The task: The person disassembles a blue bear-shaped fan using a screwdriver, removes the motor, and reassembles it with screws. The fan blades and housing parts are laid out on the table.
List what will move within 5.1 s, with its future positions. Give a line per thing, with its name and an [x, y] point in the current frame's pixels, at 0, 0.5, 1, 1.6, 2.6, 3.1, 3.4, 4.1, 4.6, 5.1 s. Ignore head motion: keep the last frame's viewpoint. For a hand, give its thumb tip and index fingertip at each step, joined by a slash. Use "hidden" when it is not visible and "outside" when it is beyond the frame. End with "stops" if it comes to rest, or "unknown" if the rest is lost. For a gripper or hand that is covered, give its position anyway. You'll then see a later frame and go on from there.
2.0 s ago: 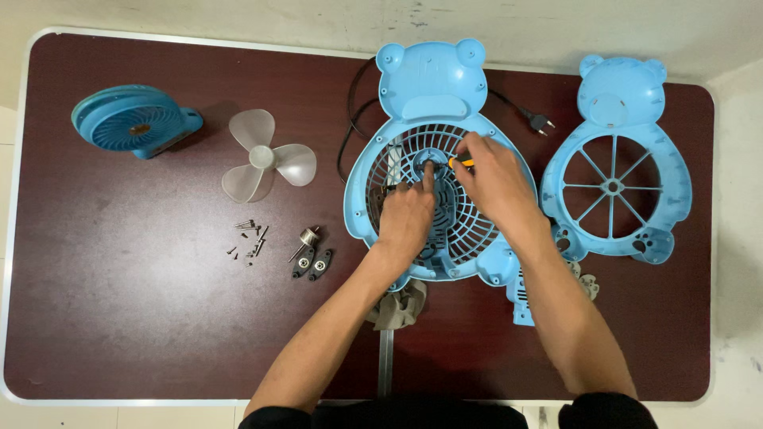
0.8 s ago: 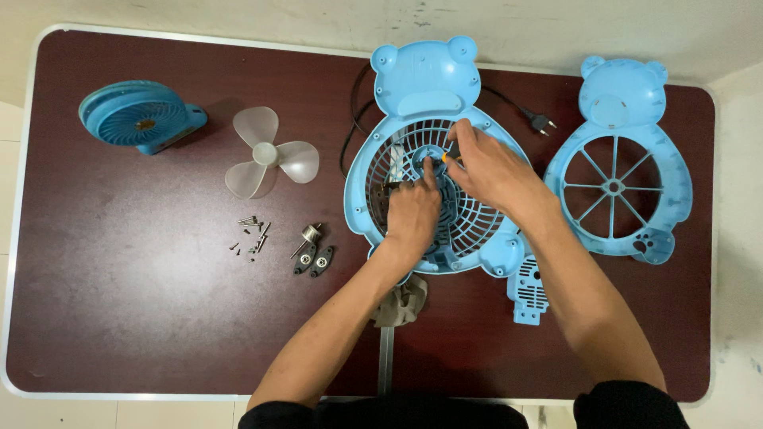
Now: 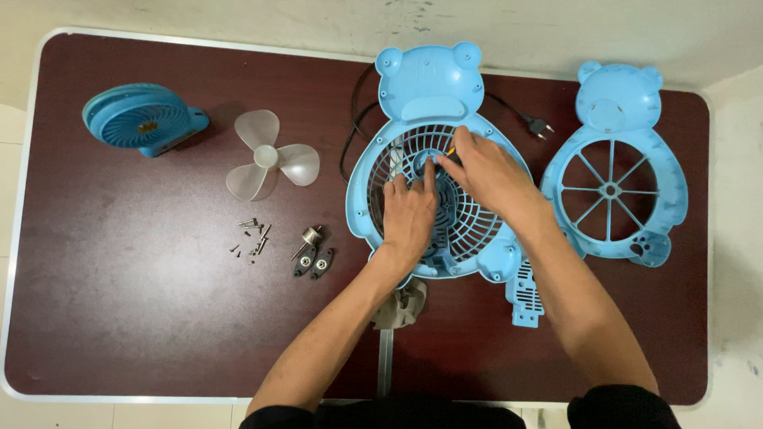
orange and black screwdriver: [451, 151] [457, 149] [459, 153] [457, 155] [459, 156] [460, 156] [461, 155] [455, 154] [461, 153] [470, 143]
left hand: [418, 205]/[425, 159] [424, 210]/[430, 196] [421, 206]/[427, 194] [427, 203]/[425, 192] [425, 201]/[426, 187] [424, 208]/[423, 198] [423, 207]/[423, 195] [422, 207]/[420, 194] [414, 204]/[423, 194] [428, 191]/[433, 181]
right hand: [439, 160]/[465, 146] [444, 159]/[471, 149] [452, 162]/[467, 144] [452, 156]/[463, 146] [454, 160]/[465, 146] [455, 161]/[468, 145] [456, 161]/[468, 146] [450, 162]/[463, 144] [450, 155]/[466, 143] [460, 147]/[473, 134]

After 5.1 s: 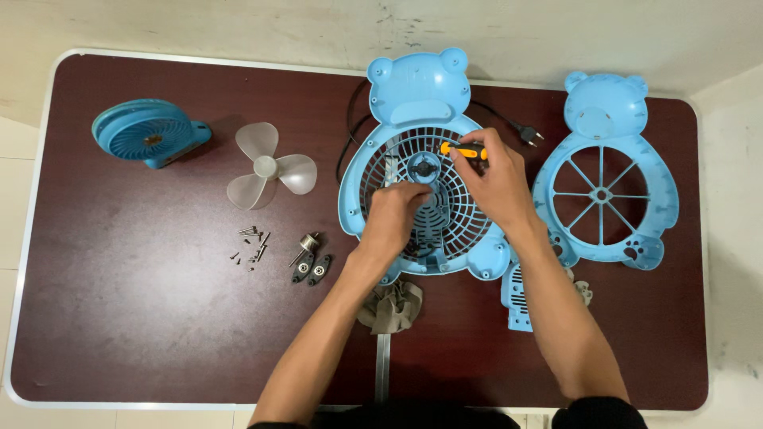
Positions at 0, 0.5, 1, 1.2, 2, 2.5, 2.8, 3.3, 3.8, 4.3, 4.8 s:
orange and black screwdriver: [461, 150] [479, 193] [481, 229] [481, 230] [477, 235] [491, 221] [502, 196] [511, 192] [518, 191] [501, 194] [498, 197]
motor stator with copper coil: [390, 204] [390, 204] [390, 204] [390, 204] [390, 204] [390, 204] [392, 209] [399, 202] [432, 204] [437, 216] [432, 213]
left hand: [424, 197]/[429, 187] [420, 195]/[425, 184] [420, 204]/[428, 197] [423, 206]/[430, 200] [426, 205]/[432, 203] [409, 185]/[409, 169] [398, 219]/[387, 182] [397, 219]/[394, 180] [429, 230]/[432, 173] [434, 240]/[436, 190] [406, 178]/[417, 155]
right hand: [452, 154]/[464, 142] [486, 198]/[488, 186] [492, 237]/[492, 224] [490, 239]/[493, 225] [472, 248]/[480, 229] [488, 226]/[486, 212] [500, 202]/[501, 187] [509, 198]/[509, 185] [519, 196]/[516, 184] [500, 199]/[499, 188] [498, 202]/[497, 191]

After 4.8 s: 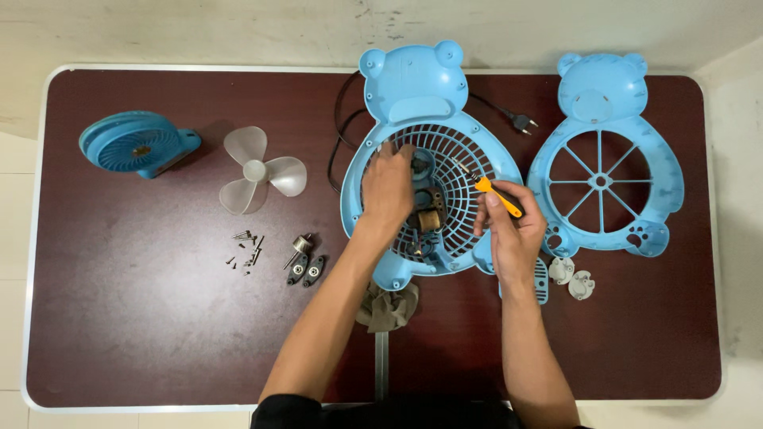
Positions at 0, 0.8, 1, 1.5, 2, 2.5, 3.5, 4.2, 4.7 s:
orange and black screwdriver: [492, 192] [487, 196] [489, 193] [482, 164] [462, 151] [446, 151] [433, 145] stops
left hand: [400, 175]/[410, 151] [428, 217]/[419, 178] [450, 226]/[434, 196] [440, 227]/[444, 203] [444, 230]/[443, 207] [444, 229]/[444, 206] [444, 228]/[443, 208] stops
right hand: [492, 198]/[491, 186] [489, 202]/[493, 188] [493, 202]/[501, 191] [484, 168]/[490, 161] [457, 149]/[463, 144] [439, 151]/[450, 143] [416, 153]/[422, 140] [419, 152]/[422, 132] [430, 145]/[425, 132]

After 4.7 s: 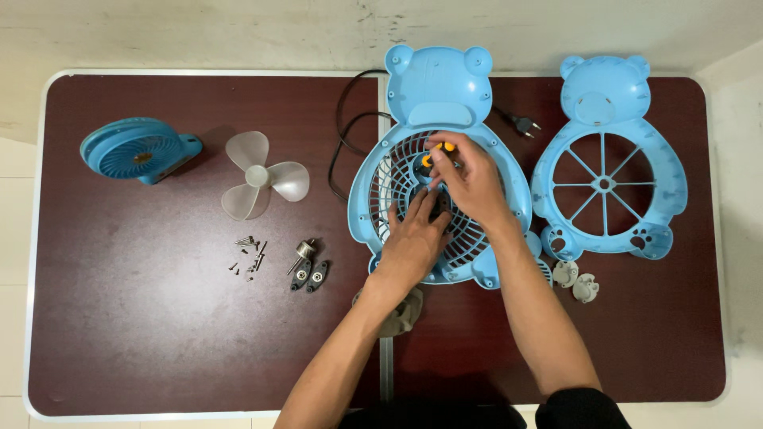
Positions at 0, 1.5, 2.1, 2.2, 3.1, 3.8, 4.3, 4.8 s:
right hand: [435, 154]/[430, 140] [445, 158]/[446, 144] [442, 159]/[441, 144] [439, 162]/[434, 145] [439, 156]/[445, 144] [440, 155]/[441, 151] [449, 154]/[438, 142] [441, 155]/[437, 131]

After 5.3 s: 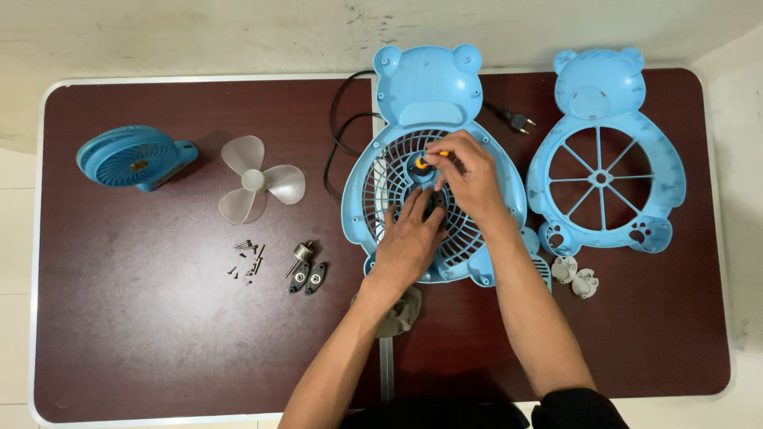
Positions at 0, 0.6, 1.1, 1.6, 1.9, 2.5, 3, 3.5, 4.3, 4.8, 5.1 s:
left hand: [444, 235]/[441, 212] [444, 234]/[442, 212] [444, 234]/[441, 214] [444, 234]/[441, 212] [444, 233]/[441, 211] [445, 232]/[442, 210] [444, 232]/[441, 211] [444, 232]/[443, 208] [445, 233]/[443, 210] [446, 232]/[442, 209] [458, 225]/[435, 185]
right hand: [428, 155]/[426, 148] [437, 151]/[427, 140] [428, 154]/[419, 146] [420, 158]/[412, 142] [423, 155]/[413, 141] [425, 154]/[417, 141] [429, 154]/[420, 144] [420, 159]/[411, 143] [415, 161]/[409, 141] [419, 153]/[415, 144] [426, 152]/[417, 144]

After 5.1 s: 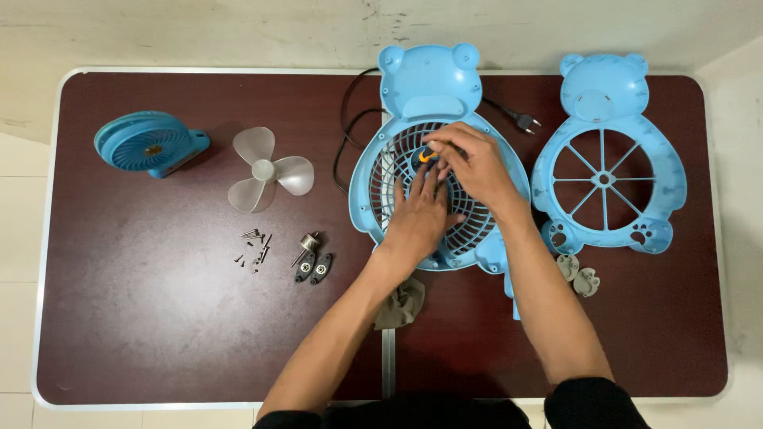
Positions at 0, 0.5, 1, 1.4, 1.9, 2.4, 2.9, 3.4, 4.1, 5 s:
left hand: [461, 219]/[439, 180] [457, 200]/[434, 168] [467, 217]/[439, 177] [464, 217]/[439, 175] [456, 217]/[442, 177] stops
right hand: [432, 144]/[424, 137] [435, 151]/[423, 137] [429, 150]/[422, 128] [434, 151]/[430, 133] [433, 156]/[424, 141] [424, 156]/[419, 143] [422, 160]/[418, 142] [426, 155]/[418, 144] stops

